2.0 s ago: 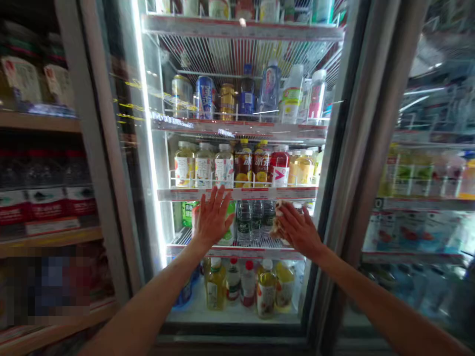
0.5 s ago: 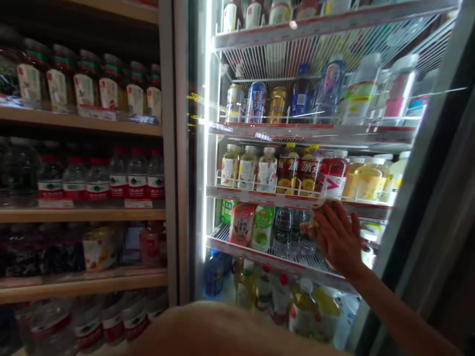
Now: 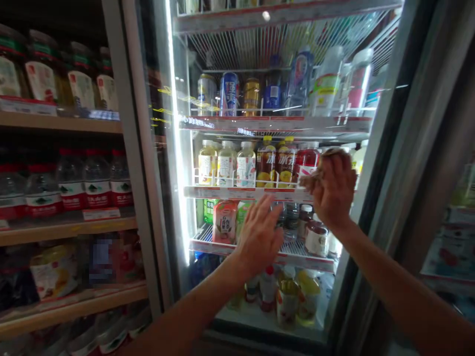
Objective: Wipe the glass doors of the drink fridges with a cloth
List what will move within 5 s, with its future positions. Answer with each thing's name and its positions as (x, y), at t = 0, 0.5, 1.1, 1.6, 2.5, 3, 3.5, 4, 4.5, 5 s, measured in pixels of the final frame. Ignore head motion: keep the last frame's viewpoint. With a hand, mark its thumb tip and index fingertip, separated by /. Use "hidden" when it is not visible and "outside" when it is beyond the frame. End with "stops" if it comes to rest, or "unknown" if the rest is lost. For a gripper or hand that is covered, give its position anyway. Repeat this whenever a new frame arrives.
crumpled beige cloth: (318, 174) (344, 217) (324, 201) (293, 203) (271, 165) (254, 184) (243, 204) (250, 203) (238, 197) (207, 177)
left hand: (282, 235)/(289, 212) (271, 220)/(272, 198) (270, 220)/(272, 199) (278, 216)/(274, 205) (225, 220)/(224, 202) (214, 221)/(210, 203) (214, 214)/(208, 194) (231, 201)/(228, 182) (206, 211)/(202, 191) (181, 219)/(176, 200)
right hand: (311, 192)/(317, 169) (336, 226)/(348, 209) (319, 209)/(325, 189) (294, 213)/(286, 195) (267, 199)/(261, 182) (254, 210)/(245, 195) (253, 219)/(239, 207) (262, 211)/(248, 198) (244, 221)/(229, 209) (209, 207)/(198, 192)

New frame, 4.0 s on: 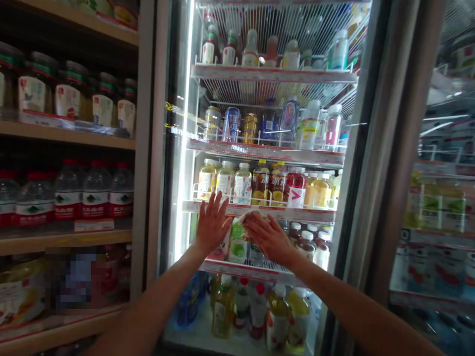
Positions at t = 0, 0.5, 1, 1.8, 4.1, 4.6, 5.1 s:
crumpled beige cloth: (248, 220) (237, 213) (210, 195) (180, 234) (298, 244) (256, 233) (241, 214)
left hand: (230, 217)/(229, 199) (206, 226)/(204, 207) (180, 233)/(178, 214) (157, 292)/(170, 273) unknown
right hand: (258, 228)/(246, 215) (241, 236)/(228, 224) (210, 222)/(201, 208) (187, 255)/(177, 245) (305, 253)/(299, 238) (263, 246)/(252, 233) (242, 236)/(235, 222)

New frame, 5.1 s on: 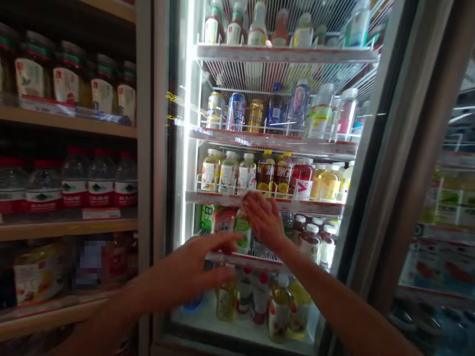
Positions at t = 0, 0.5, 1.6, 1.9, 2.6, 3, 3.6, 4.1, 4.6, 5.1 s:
crumpled beige cloth: (246, 205) (230, 214) (172, 164) (188, 153) (283, 174) (311, 166) (338, 140) (276, 152) (203, 145) (188, 148)
left hand: (220, 246)/(219, 226) (204, 224)/(200, 204) (156, 211)/(153, 193) (170, 201)/(166, 182) (237, 189)/(232, 168) (236, 189)/(232, 168) (234, 189)/(231, 169) (287, 175)/(293, 152) (219, 146)/(212, 135) (210, 149)/(197, 136)
right hand: (247, 227)/(239, 213) (234, 233)/(225, 221) (176, 184)/(169, 174) (189, 171)/(182, 160) (285, 190)/(281, 170) (315, 178)/(317, 157) (328, 150)/(344, 126) (278, 183)/(286, 152) (315, 172)/(325, 150) (315, 172)/(323, 151)

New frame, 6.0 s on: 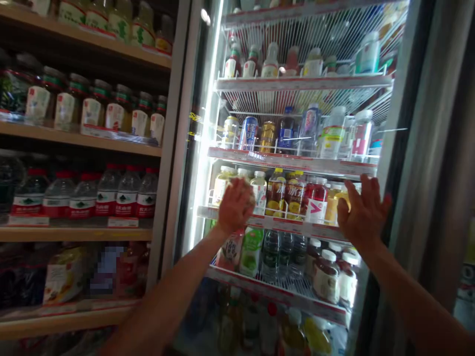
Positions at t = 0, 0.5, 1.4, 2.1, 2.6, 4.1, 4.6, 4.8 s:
crumpled beige cloth: (242, 191) (275, 205) (233, 196) (248, 227) (248, 241) (271, 212) (285, 202) (333, 256)
left hand: (251, 205)/(252, 188) (278, 221)/(282, 204) (246, 207)/(242, 191) (254, 246)/(261, 231) (254, 269)/(262, 256) (283, 229)/(284, 212) (295, 216)/(295, 197) (339, 276)/(350, 268)
right hand: (340, 200)/(345, 181) (347, 209)/(356, 190) (323, 220)/(331, 199) (293, 231)/(294, 212) (279, 252)/(276, 232) (347, 269)/(355, 249) (360, 276)/(373, 257) (349, 270)/(359, 250)

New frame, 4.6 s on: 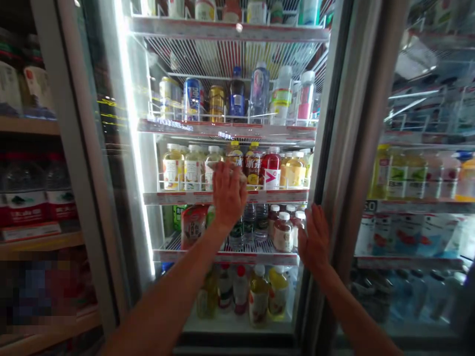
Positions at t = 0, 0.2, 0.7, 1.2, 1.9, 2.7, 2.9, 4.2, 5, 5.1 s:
crumpled beige cloth: (233, 174) (281, 216) (236, 191) (207, 215) (173, 239) (189, 229) (200, 225) (289, 234) (258, 259) (247, 278)
left hand: (244, 187)/(242, 168) (285, 232)/(293, 223) (247, 211)/(253, 195) (214, 229)/(217, 213) (184, 253)/(186, 240) (194, 241)/(191, 225) (201, 239)/(198, 222) (232, 262)/(234, 242) (229, 266)/(232, 246) (227, 269)/(230, 250)
right hand: (300, 228)/(307, 210) (292, 225)/(297, 207) (274, 216)/(278, 196) (264, 217)/(269, 199) (255, 229)/(253, 212) (190, 256)/(182, 242) (198, 253)/(192, 238) (291, 253)/(282, 239) (267, 272)/(252, 262) (261, 286)/(244, 281)

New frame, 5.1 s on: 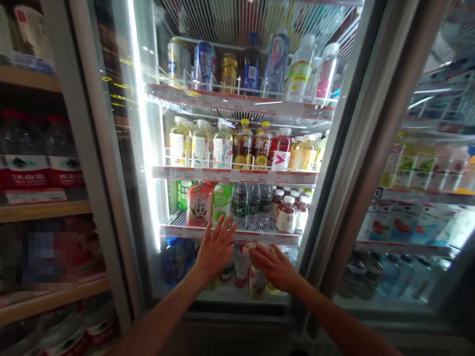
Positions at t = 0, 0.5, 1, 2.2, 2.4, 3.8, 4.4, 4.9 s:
crumpled beige cloth: (252, 251) (263, 204) (257, 188) (191, 195) (174, 229) (232, 172) (266, 201) (335, 163)
left hand: (234, 242)/(237, 224) (223, 241)/(226, 222) (216, 235)/(218, 217) (166, 234)/(158, 213) (156, 236)/(149, 215) (182, 210)/(172, 188) (213, 201)/(209, 179) unknown
right hand: (265, 259)/(250, 254) (261, 237)/(250, 226) (253, 217)/(248, 201) (196, 225)/(182, 209) (185, 239)/(166, 229) (232, 202)/(223, 187) (268, 214)/(258, 200) (310, 189)/(323, 170)

